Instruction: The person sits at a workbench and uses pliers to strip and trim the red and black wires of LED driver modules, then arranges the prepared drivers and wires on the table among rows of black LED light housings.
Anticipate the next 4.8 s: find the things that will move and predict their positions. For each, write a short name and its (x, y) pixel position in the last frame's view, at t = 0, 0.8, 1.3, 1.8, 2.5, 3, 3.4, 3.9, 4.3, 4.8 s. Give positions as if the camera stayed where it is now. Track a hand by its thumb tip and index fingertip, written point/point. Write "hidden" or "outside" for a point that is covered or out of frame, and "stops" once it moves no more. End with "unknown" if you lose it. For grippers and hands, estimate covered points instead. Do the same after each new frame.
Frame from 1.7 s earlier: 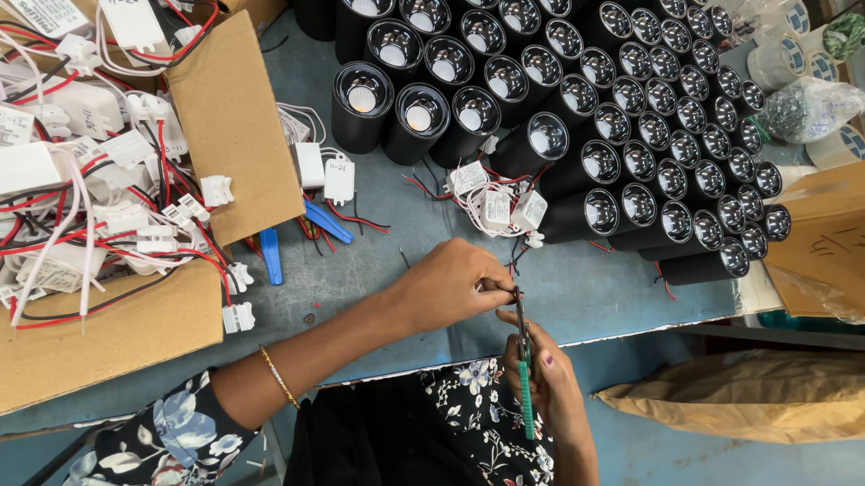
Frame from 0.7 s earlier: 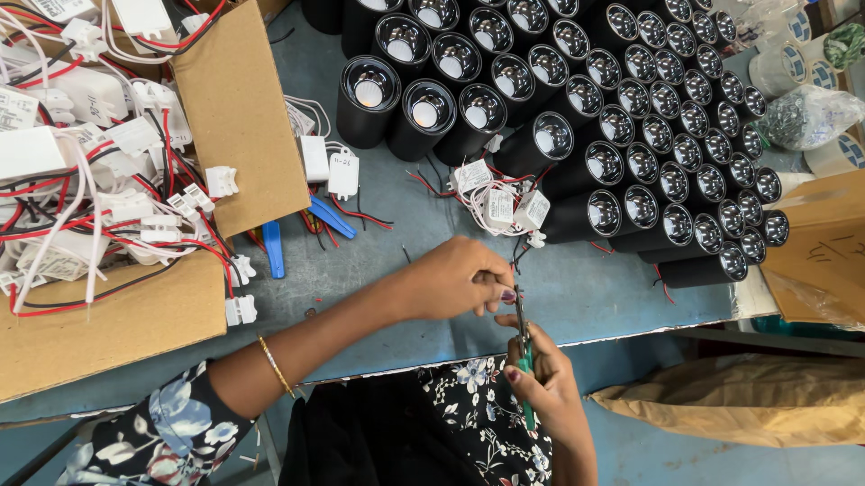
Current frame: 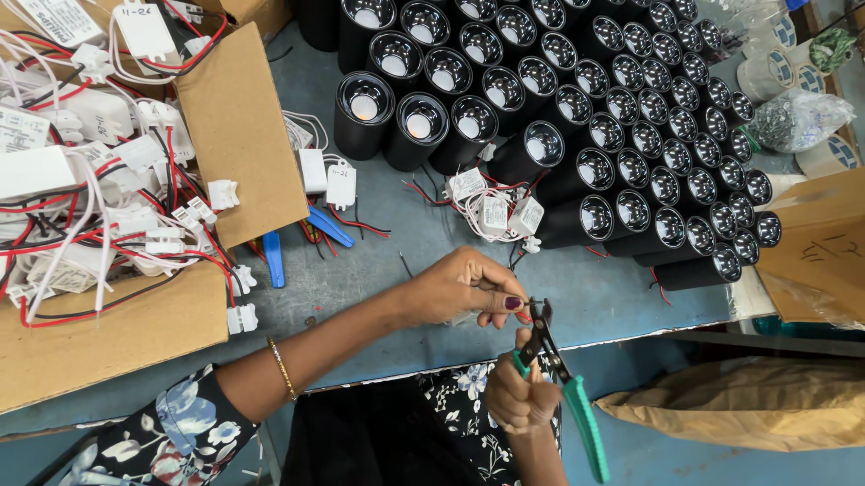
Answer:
green-handled pliers: (551, 364) (532, 360) (530, 356) (536, 356) (548, 337) (535, 346) (534, 348) (529, 347) (526, 347) (528, 354)
left hand: (515, 304)/(524, 312) (500, 296)/(507, 295) (511, 307)/(510, 303) (517, 300)/(523, 314) (507, 276)/(529, 268) (508, 277)/(513, 275) (505, 280)/(514, 277) (508, 279)/(516, 275) (511, 283)/(517, 280) (513, 290)/(516, 303)
right hand: (543, 387)/(521, 331) (528, 365)/(498, 316) (523, 378)/(495, 323) (550, 355)/(515, 325) (545, 331)/(508, 301) (528, 388)/(490, 306) (518, 385)/(489, 310) (533, 350)/(495, 307) (501, 362)/(498, 321) (545, 372)/(517, 339)

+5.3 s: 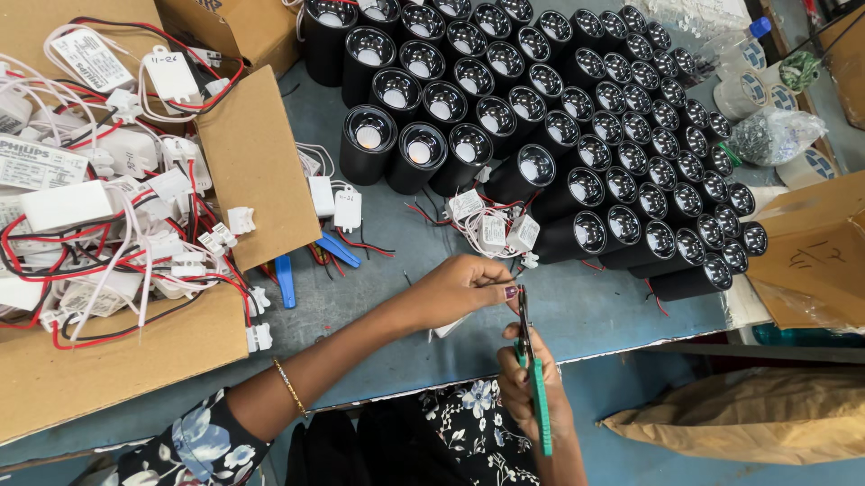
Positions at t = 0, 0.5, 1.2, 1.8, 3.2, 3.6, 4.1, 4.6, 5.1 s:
green-handled pliers: (528, 356) (585, 345) (522, 355) (515, 359) (623, 353) (529, 350) (541, 347) (535, 335) (532, 343)
white LED driver with wires: (450, 325) (451, 305) (454, 325) (452, 329) (458, 308) (464, 316) (455, 325) (458, 305) (454, 309)
left hand: (510, 295)/(516, 301) (499, 269)/(512, 271) (496, 290)/(501, 294) (500, 296)/(494, 297) (499, 261)/(509, 273) (501, 273)/(510, 280) (498, 298)/(505, 307) (486, 271)/(495, 276) (489, 275)/(497, 281)
right hand: (523, 376)/(508, 333) (566, 340)/(554, 324) (495, 386)/(485, 328) (490, 362)/(486, 318) (596, 330)/(596, 319) (501, 333)/(500, 310) (513, 328)/(510, 302) (526, 362)/(499, 296) (531, 337)/(498, 297)

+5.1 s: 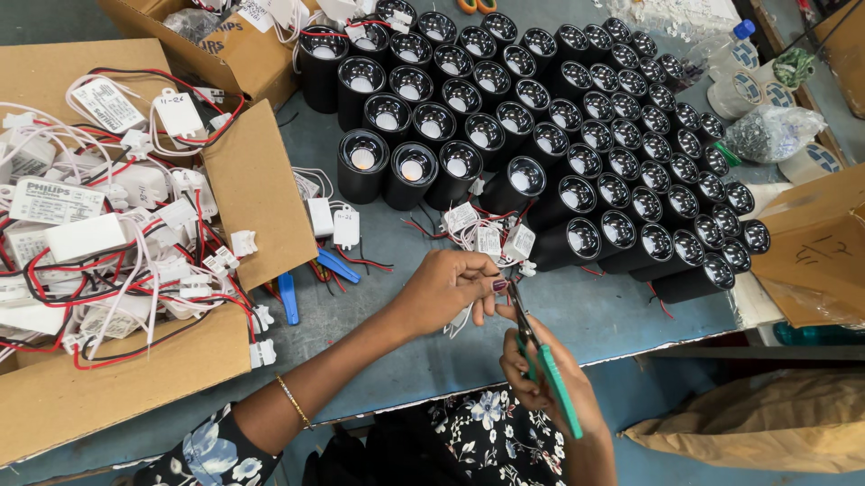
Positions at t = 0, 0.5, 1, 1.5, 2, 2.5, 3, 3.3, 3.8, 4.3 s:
green-handled pliers: (535, 351) (525, 350) (518, 347) (537, 345) (504, 344) (494, 349) (493, 353) (489, 353) (531, 208) (587, 299)
white LED driver with wires: (457, 320) (453, 324) (451, 319) (460, 310) (454, 316) (470, 326) (465, 341) (457, 353) (484, 201) (484, 201)
left hand: (489, 285)/(498, 291) (492, 285)/(495, 292) (494, 281)/(500, 295) (493, 262)/(507, 266) (493, 270)/(508, 266) (494, 280)/(508, 275) (481, 277)/(495, 270) (460, 233)/(470, 227) (469, 300)/(476, 308) (412, 248)/(408, 242)
right hand: (533, 345)/(500, 307) (507, 367)/(501, 308) (534, 355)/(512, 312) (493, 333)/(492, 310) (469, 324)/(470, 312) (461, 330)/(468, 314) (457, 335)/(460, 333) (452, 344)/(454, 342) (526, 207)/(542, 183) (596, 263)/(563, 299)

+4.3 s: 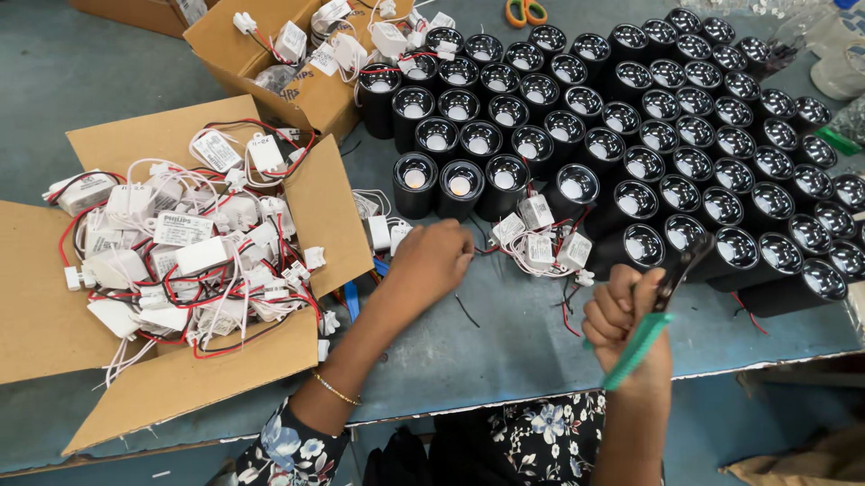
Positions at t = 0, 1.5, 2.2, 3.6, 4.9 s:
green-handled pliers: (655, 311) (563, 392) (560, 395) (556, 400) (559, 404)
white LED driver with wires: (400, 238) (482, 338) (484, 333) (489, 333) (493, 337)
left hand: (468, 259)/(465, 253) (515, 333)/(514, 334) (522, 330)/(523, 332) (527, 329)/(531, 339) (529, 335)/(534, 344)
right hand: (664, 272)/(628, 310) (542, 443)/(533, 348) (545, 431)/(527, 355) (566, 396)/(527, 348) (542, 418)/(530, 359)

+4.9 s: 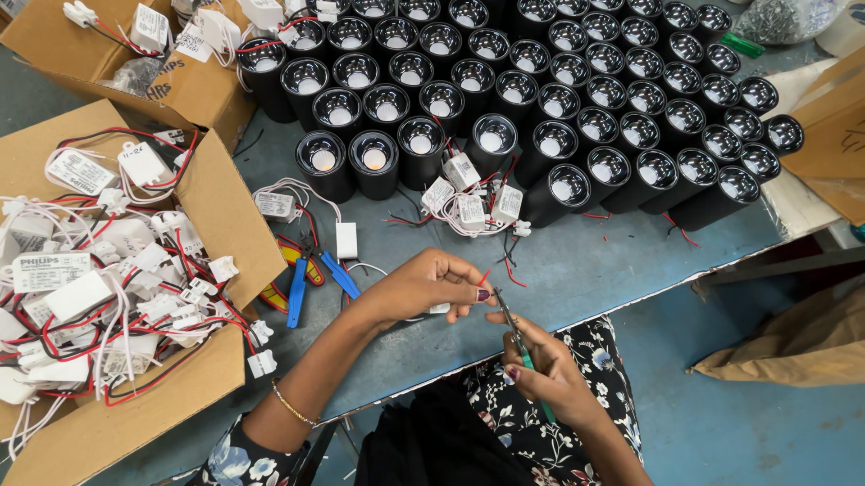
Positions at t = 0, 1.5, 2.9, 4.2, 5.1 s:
green-handled pliers: (523, 354) (546, 337) (528, 346) (577, 307) (529, 328)
white LED driver with wires: (438, 308) (450, 304) (448, 312) (460, 318) (456, 300)
left hand: (482, 295)/(490, 302) (486, 290)/(481, 284) (489, 285)/(491, 288) (481, 277)/(495, 280) (481, 265)/(489, 260)
right hand: (508, 370)/(490, 317) (520, 402)/(519, 294) (516, 368)/(499, 304) (580, 305)/(541, 289) (503, 383)/(501, 282)

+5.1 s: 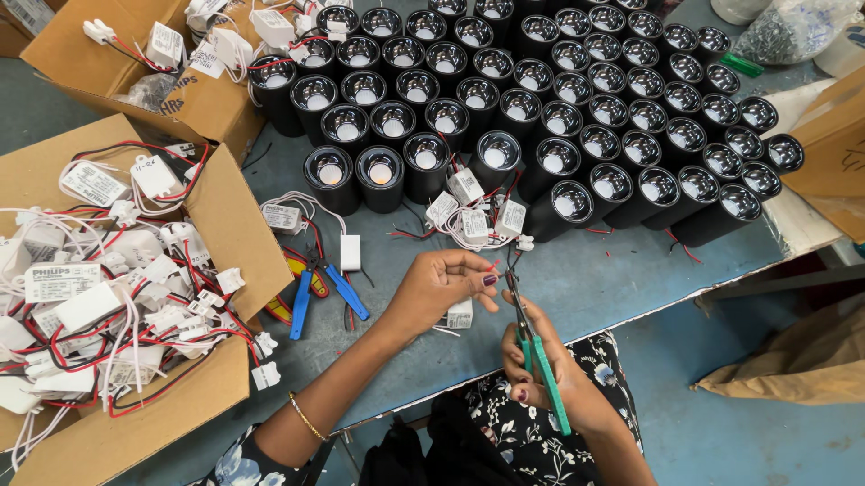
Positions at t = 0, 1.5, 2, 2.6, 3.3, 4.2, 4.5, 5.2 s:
green-handled pliers: (531, 343) (530, 345) (532, 350) (537, 356) (538, 345) (532, 355) (529, 353) (533, 367)
white LED driver with wires: (458, 313) (460, 316) (463, 318) (461, 325) (452, 324) (443, 326) (444, 325) (471, 332)
left hand: (484, 279)/(492, 274) (489, 286)/(496, 282) (492, 291)/(498, 289) (489, 298)/(503, 295) (487, 293)/(492, 285) (486, 299)/(485, 301) (485, 297)/(484, 299) (491, 301)/(502, 310)
right hand: (505, 399)/(504, 296) (513, 364)/(500, 294) (513, 369)/(506, 298) (545, 368)/(503, 316) (516, 374)/(496, 310) (516, 353)/(481, 328) (538, 359)/(484, 325) (546, 361)/(518, 355)

